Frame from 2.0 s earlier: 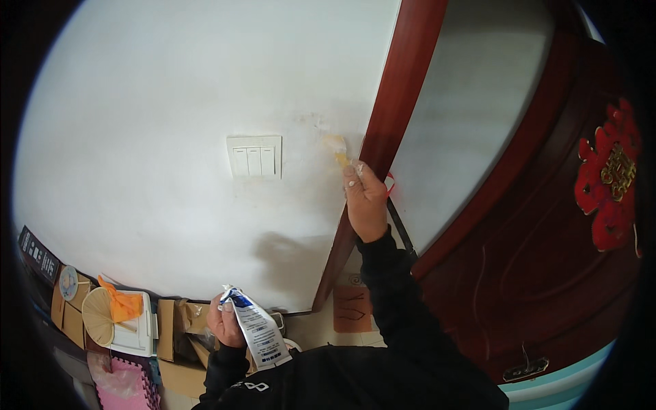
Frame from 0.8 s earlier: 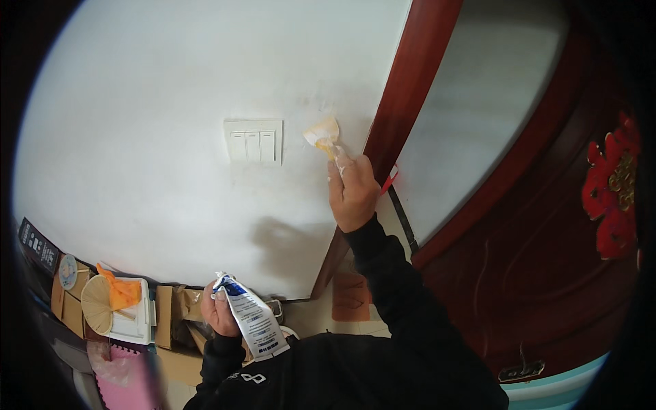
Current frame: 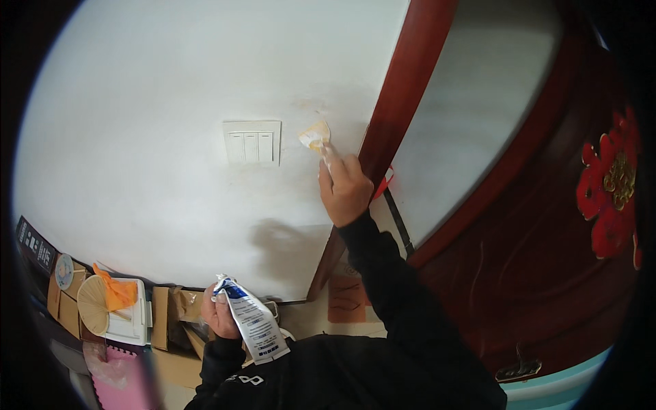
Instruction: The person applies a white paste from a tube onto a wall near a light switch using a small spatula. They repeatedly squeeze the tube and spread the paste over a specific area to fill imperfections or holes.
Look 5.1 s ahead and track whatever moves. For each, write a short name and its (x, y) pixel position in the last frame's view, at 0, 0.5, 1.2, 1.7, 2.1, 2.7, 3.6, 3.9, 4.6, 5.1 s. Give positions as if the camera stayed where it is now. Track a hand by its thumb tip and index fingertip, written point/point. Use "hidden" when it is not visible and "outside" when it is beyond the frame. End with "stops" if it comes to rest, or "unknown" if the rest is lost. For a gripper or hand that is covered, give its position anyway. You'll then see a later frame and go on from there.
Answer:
small yellow spatula: (320, 147) (325, 136) (322, 136) (322, 133) (321, 122) (313, 165) (296, 152) (305, 195) (306, 205) (317, 209)
right hand: (324, 160)/(324, 141) (331, 150)/(333, 132) (323, 157)/(329, 136) (325, 159)/(328, 139) (322, 149)/(329, 129) (313, 185)/(318, 170) (299, 172)/(302, 156) (309, 208)/(309, 194) (309, 214)/(310, 200) (318, 218)/(320, 205)

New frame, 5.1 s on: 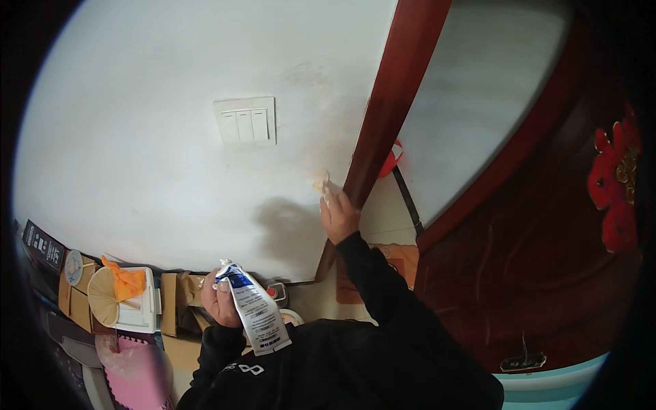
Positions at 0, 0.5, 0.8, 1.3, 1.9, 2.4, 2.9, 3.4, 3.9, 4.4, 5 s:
white and blue paste tube: (255, 310) (260, 310) (272, 308) (267, 310) (262, 310) (261, 307) (259, 305) (256, 308) (257, 304) (255, 294) (268, 306)
small yellow spatula: (323, 187) (310, 189) (297, 136) (307, 105) (318, 145) (264, 76) (298, 75) (317, 93) (275, 184) (224, 136) (212, 267)
left hand: (219, 281)/(227, 268) (226, 279)/(235, 268) (240, 273)/(254, 262) (226, 283)/(263, 269) (225, 282)/(262, 279) (226, 282)/(256, 272) (224, 281)/(256, 275) (217, 287)/(251, 278) (218, 287)/(246, 274) (225, 289)/(244, 275) (228, 275)/(252, 265)
right hand: (324, 197)/(326, 183) (315, 197)/(316, 182) (303, 160)/(304, 143) (308, 134)/(311, 114) (317, 161)/(321, 145) (291, 93)/(278, 76) (323, 106)/(316, 85) (326, 127)/(328, 107) (286, 201)/(280, 184) (235, 151)/(232, 140) (253, 278)/(230, 263)

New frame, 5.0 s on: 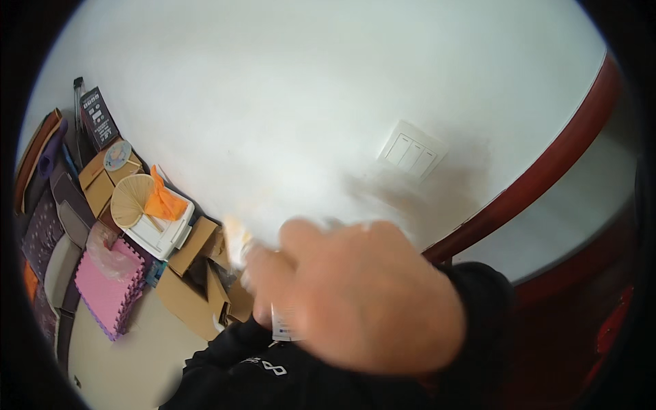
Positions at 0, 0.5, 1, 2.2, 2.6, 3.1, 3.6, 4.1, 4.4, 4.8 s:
white and blue paste tube: (283, 323) (300, 274) (287, 289) (280, 290) (285, 292) (291, 295) stops
small yellow spatula: (239, 246) (192, 225) (348, 111) (366, 188) (408, 185) (453, 169) (459, 111) (445, 133) (395, 217) (453, 123)
left hand: (262, 265)/(296, 271) (270, 266)/(299, 270) (259, 261)/(292, 263) (250, 258)/(284, 261) (260, 255)/(294, 264) (267, 253)/(305, 271) (268, 254)/(308, 271) (271, 255)/(308, 268) (264, 255)/(302, 268) (269, 251)/(307, 272)
right hand: (289, 296)/(269, 257) (214, 269)/(203, 246) (355, 138)/(353, 115) (369, 201)/(369, 183) (412, 200)/(411, 186) (441, 192)/(458, 174) (448, 152)/(469, 127) (432, 173)/(446, 151) (395, 231)/(399, 215) (447, 161)/(461, 137)

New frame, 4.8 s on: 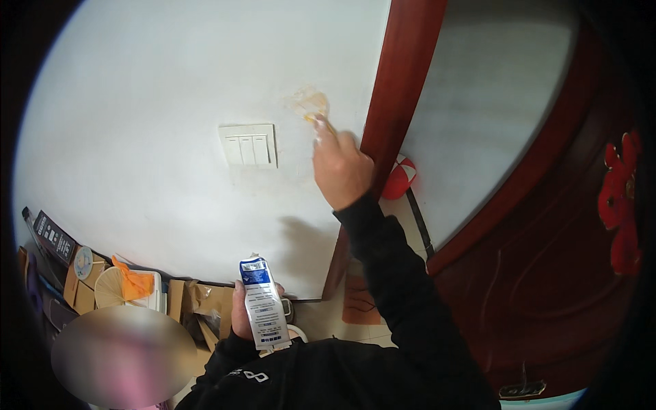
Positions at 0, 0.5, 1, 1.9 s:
white and blue paste tube: (263, 303) (259, 304) (251, 283) (255, 267)
small yellow spatula: (315, 116) (335, 158) (342, 228) (281, 166)
left hand: (232, 277)/(266, 279) (226, 281)/(260, 279) (249, 294)/(238, 255) (273, 295)/(236, 256)
right hand: (324, 146)/(325, 123) (333, 183)/(335, 163) (344, 247)/(354, 223) (302, 179)/(297, 158)

